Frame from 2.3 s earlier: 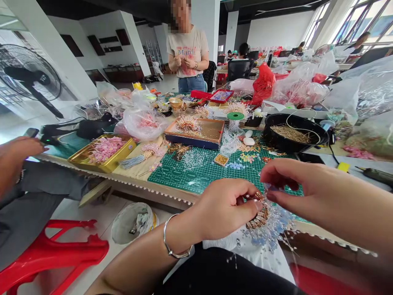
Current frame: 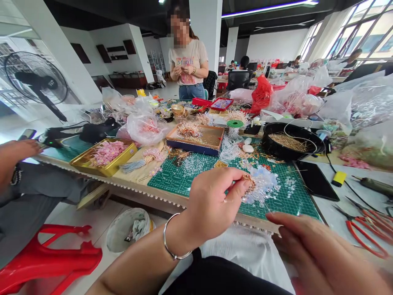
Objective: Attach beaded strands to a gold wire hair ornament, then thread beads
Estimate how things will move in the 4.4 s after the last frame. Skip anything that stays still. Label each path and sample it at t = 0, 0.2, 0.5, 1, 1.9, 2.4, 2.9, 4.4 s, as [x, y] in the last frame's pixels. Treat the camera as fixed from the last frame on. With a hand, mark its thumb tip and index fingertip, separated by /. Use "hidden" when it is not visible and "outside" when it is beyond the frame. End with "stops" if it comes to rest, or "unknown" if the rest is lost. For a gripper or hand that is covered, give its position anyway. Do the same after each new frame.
gold fan-shaped hair ornament with pale blue beads: [257, 184] [259, 170] [259, 169] [250, 164] hidden hidden [261, 200] [266, 239]
left hand: [246, 182]/[247, 182] [247, 176]/[250, 173] [246, 176]/[253, 173] [246, 166]/[246, 164] [256, 189]/[249, 197] [245, 178]/[282, 170] [251, 205]/[260, 233] [234, 187]/[243, 196]
right hand: [286, 240]/[273, 223] [289, 206]/[274, 193] [261, 178]/[259, 194] [249, 165]/[249, 170] unknown

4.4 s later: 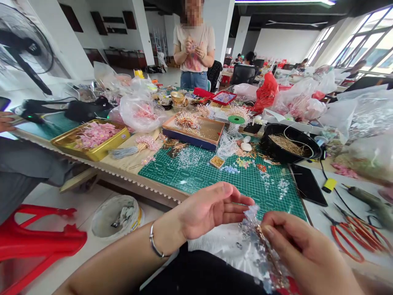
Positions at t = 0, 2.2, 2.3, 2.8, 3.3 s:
gold fan-shaped hair ornament with pale blue beads: [261, 244] [286, 125] [287, 124] [290, 120] [287, 121]
red-handled pliers: [360, 229] [356, 219] [364, 211] [318, 149] [316, 148]
left hand: [234, 187]/[241, 197] [290, 117]/[280, 123] [290, 117]/[280, 123] [290, 115]/[281, 122] [286, 116]/[277, 121]
right hand: [261, 224]/[260, 234] [372, 211]/[359, 209] [363, 203]/[355, 195] [317, 132]/[314, 142] [311, 132]/[311, 143]

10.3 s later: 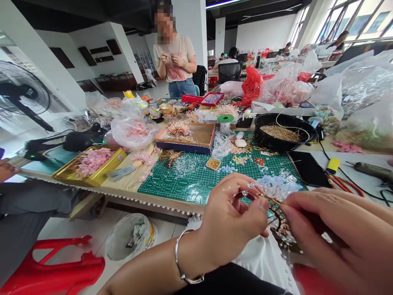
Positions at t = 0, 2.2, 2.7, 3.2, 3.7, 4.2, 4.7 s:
gold fan-shaped hair ornament with pale blue beads: [278, 205] [285, 223] [285, 223] [284, 220] [283, 216] [278, 212] [295, 254]
left hand: [276, 205]/[260, 203] [285, 214]/[260, 208] [277, 214]/[259, 208] [290, 220]/[260, 208] [286, 225]/[273, 214] [282, 224]/[273, 208] [289, 247]/[292, 243]

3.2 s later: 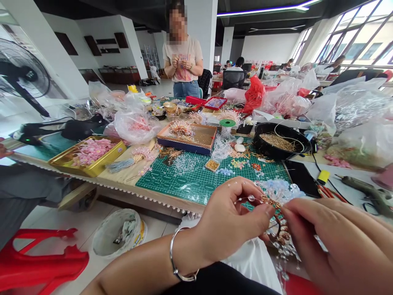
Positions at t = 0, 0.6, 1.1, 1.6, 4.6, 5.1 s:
gold fan-shaped hair ornament with pale blue beads: [281, 215] [280, 211] [276, 208] [289, 243] [281, 128] [282, 133]
left hand: [287, 213]/[260, 204] [283, 218]/[272, 209] [279, 217]/[272, 204] [284, 237]/[287, 233] [277, 131]/[272, 136] [276, 135]/[273, 137]
right hand: [286, 217]/[288, 213] [289, 221]/[281, 203] [289, 220]/[293, 193] [298, 201]/[283, 197] unknown

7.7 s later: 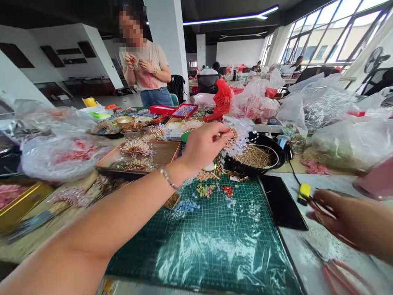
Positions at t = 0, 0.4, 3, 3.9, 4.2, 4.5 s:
gold fan-shaped hair ornament with pale blue beads: [236, 136] [170, 250] [183, 264] [157, 292] stops
left hand: [230, 138]/[227, 140] [156, 232]/[153, 237] [177, 248]/[175, 256] outside outside outside

